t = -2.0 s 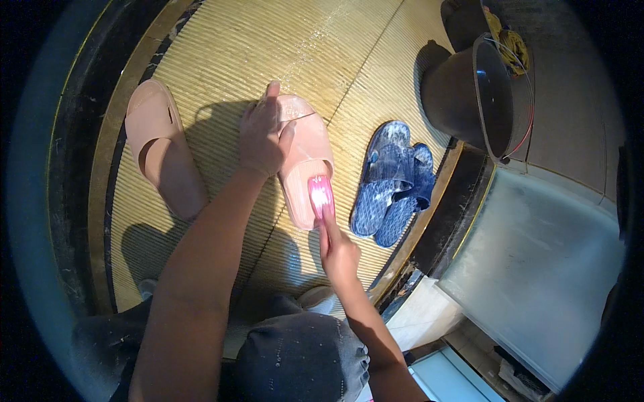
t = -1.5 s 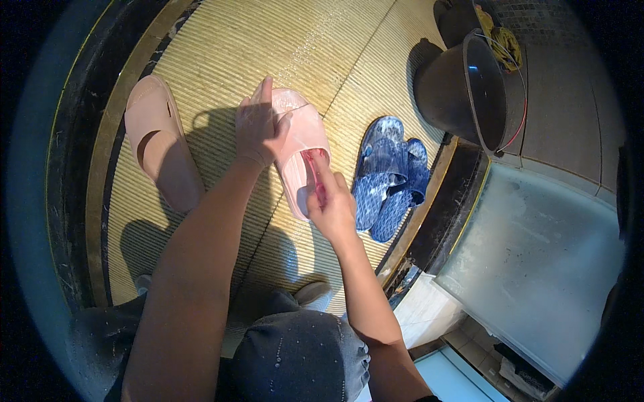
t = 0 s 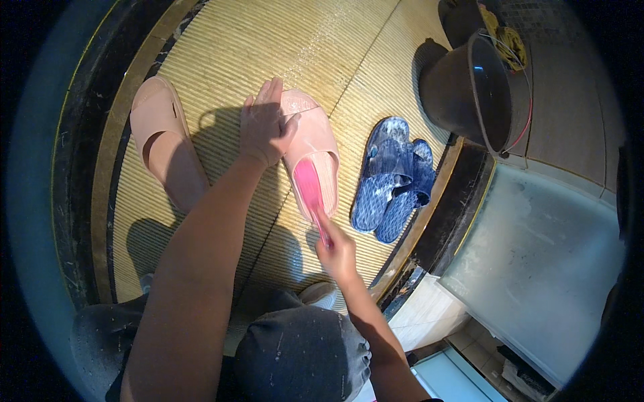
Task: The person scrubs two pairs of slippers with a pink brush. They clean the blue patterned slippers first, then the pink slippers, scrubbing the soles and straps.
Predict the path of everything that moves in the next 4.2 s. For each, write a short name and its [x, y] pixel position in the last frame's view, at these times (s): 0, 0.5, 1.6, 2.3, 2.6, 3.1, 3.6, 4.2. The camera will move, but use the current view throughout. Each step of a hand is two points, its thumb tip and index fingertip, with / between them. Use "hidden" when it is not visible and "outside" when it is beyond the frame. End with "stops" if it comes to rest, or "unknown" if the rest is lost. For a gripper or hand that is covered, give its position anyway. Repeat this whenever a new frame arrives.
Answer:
pink slipper: [309, 154] [308, 152] [298, 154] [295, 157] [288, 155] [313, 157] stops
pink scrub brush: [312, 198] [307, 194] [335, 213] [317, 228] [314, 187] [333, 224] [345, 150] [350, 129]
left hand: [295, 118]/[277, 80] [294, 114]/[279, 81] [324, 193]/[317, 181] [294, 138]/[300, 132] [283, 140]/[292, 132] [316, 150]/[318, 134] [326, 144]/[331, 151] [330, 138]/[325, 165]
right hand: [320, 239]/[321, 207] [307, 236]/[311, 204] [323, 257]/[341, 227] [314, 262]/[325, 237] [313, 223]/[320, 200] [326, 255]/[334, 237] [338, 177]/[348, 156] [347, 156]/[350, 141]

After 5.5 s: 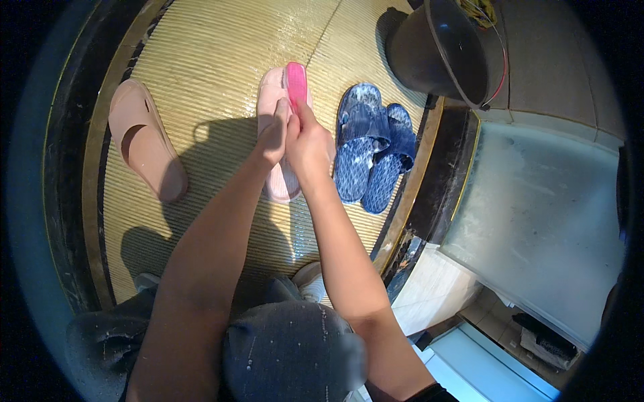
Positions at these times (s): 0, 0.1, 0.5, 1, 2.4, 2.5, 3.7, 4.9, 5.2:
pink slipper: [282, 131] [282, 131] [291, 147] [284, 148] [284, 145] [283, 145] [289, 146] [286, 123] [270, 114]
pink scrub brush: [297, 92] [294, 95] [298, 184] [294, 131] [305, 118] [304, 123] [300, 208] [302, 162] [268, 178]
left hand: [286, 93]/[286, 82] [284, 98]/[286, 83] [288, 117]/[295, 108] [281, 113]/[293, 102] [307, 153]/[311, 159] [308, 156]/[311, 160] [316, 163]/[302, 163] [294, 111]/[287, 125] [251, 95]/[262, 95]
right hand: [295, 117]/[299, 101] [291, 120]/[296, 105] [298, 211]/[303, 189] [293, 162]/[297, 142] [315, 152]/[313, 129] [316, 161]/[313, 135] [291, 240]/[302, 214] [294, 197]/[304, 171] [275, 210]/[277, 184]

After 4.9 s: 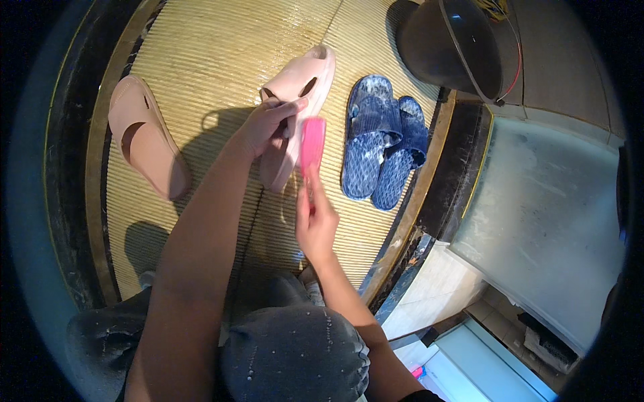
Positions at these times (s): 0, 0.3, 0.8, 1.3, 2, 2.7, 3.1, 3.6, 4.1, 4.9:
pink slipper: [296, 116] [279, 106] [276, 100] [288, 123] [264, 153] stops
pink scrub brush: [312, 157] [276, 173] [262, 135] [331, 168] [316, 178] [301, 187] [313, 143] [299, 188] [297, 183] [292, 183]
left hand: [304, 103]/[297, 118] [259, 86]/[270, 87] [243, 84]/[252, 85] [320, 132]/[309, 112] [290, 148]/[277, 142] [289, 135]/[288, 140] [300, 140]/[290, 130] [281, 122]/[300, 134] [284, 119]/[306, 123] [279, 116]/[307, 123]
right hand: [304, 193]/[315, 166] [284, 206]/[287, 179] [272, 175]/[273, 148] [315, 198]/[327, 176] [309, 213]/[322, 189] [295, 216]/[307, 191] [304, 172]/[315, 149] [296, 216]/[306, 194] [293, 210]/[303, 189] [293, 213]/[302, 190]

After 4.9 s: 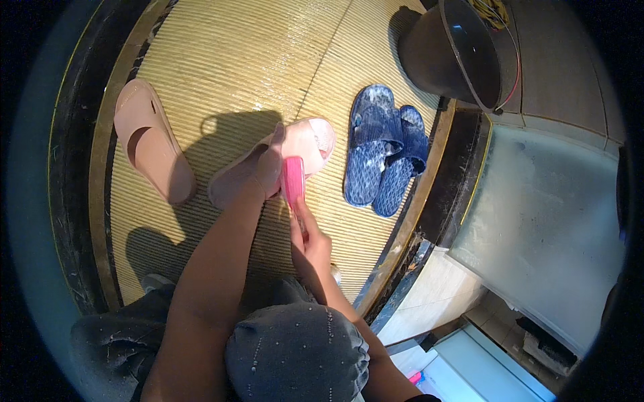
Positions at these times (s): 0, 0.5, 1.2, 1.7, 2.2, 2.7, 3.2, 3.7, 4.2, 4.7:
pink slipper: [272, 161] [271, 160] [273, 160] [272, 159] [272, 161] [280, 150] [284, 148] [296, 165] [292, 167] [293, 159]
pink scrub brush: [295, 190] [294, 186] [298, 191] [299, 176] [293, 186] [351, 218] [364, 186] [371, 201] [285, 151] [310, 159]
left hand: [283, 123]/[310, 131] [281, 122]/[310, 129] [278, 119]/[316, 130] [277, 117]/[313, 126] [280, 118]/[318, 124] [318, 129]/[326, 139] [312, 176]/[312, 162] [323, 189]/[328, 188] [321, 197]/[330, 188] [328, 194]/[336, 182]
right hand: [296, 219]/[305, 197] [293, 217]/[302, 193] [294, 220]/[303, 197] [294, 206]/[305, 183] [295, 215]/[303, 191] [374, 245]/[367, 218] [367, 220]/[373, 197] [378, 235]/[383, 211] [316, 184]/[310, 158] [331, 186]/[327, 160]

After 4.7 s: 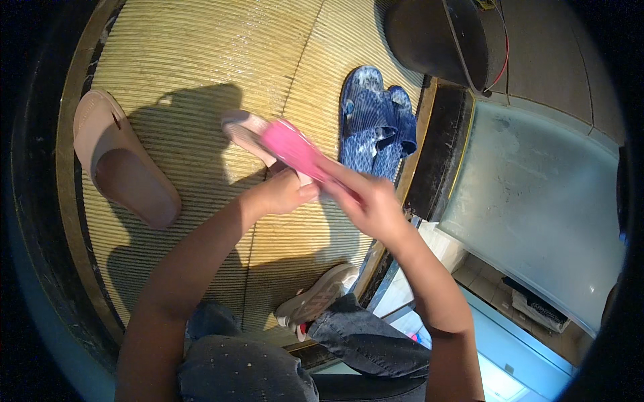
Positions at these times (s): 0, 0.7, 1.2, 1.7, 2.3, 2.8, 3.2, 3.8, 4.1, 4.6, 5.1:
pink slipper: [277, 154] [276, 153] [293, 149] [293, 154] [291, 141] [243, 154] [243, 152] stops
pink scrub brush: [304, 158] [293, 146] [372, 191] [331, 187] [299, 136] [296, 134] [297, 126] [291, 142] [261, 202] [256, 208] [251, 208]
left hand: [320, 188]/[326, 173] [319, 188]/[325, 175] [324, 177]/[329, 167] [320, 187]/[327, 176] [319, 176]/[326, 156] [260, 127]/[273, 118] [250, 123]/[280, 103] [252, 127]/[279, 111] [246, 130]/[269, 119] [254, 127]/[266, 119] [255, 136]/[269, 117]
right hand: [330, 185]/[322, 157] [324, 174]/[316, 148] [379, 215]/[380, 192] [350, 218]/[348, 191] [325, 172]/[321, 139] [305, 174]/[308, 152] [298, 159]/[302, 141] [281, 182]/[290, 162] [255, 230]/[267, 208] [251, 235]/[258, 213] [247, 231]/[255, 212]

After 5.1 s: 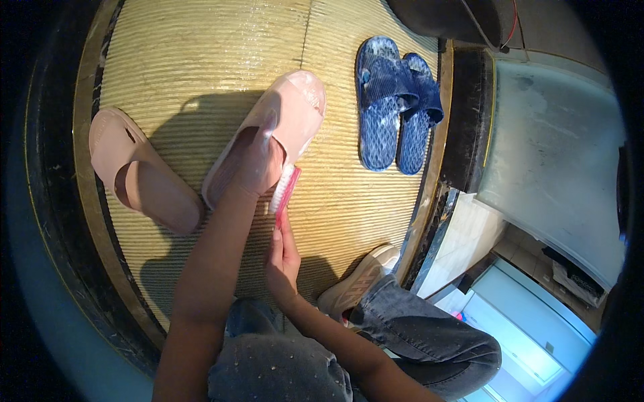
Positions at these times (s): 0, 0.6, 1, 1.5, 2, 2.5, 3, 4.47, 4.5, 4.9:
pink slipper: [267, 138] [272, 144] [272, 133] [282, 131] [283, 126] [285, 127] [280, 127] stops
pink scrub brush: [284, 197] [324, 153] [290, 201] [306, 182] [312, 51] [314, 182] [313, 155] [296, 98] [295, 113] [287, 88]
left hand: [277, 122]/[290, 103] [297, 140]/[289, 129] [251, 99]/[266, 89] [259, 100]/[274, 93] [268, 96]/[281, 88] [298, 111]/[298, 110] [287, 109]/[293, 105] [261, 96]/[292, 86] [253, 98]/[290, 88] [246, 104]/[291, 87]
right hand: [282, 221]/[289, 201] [318, 182]/[321, 166] [285, 235]/[296, 205] [292, 219]/[308, 189] [324, 71]/[330, 62] [312, 206]/[317, 184] [310, 185]/[321, 160] [293, 140]/[305, 116] [292, 151]/[303, 126] [289, 127]/[303, 102]

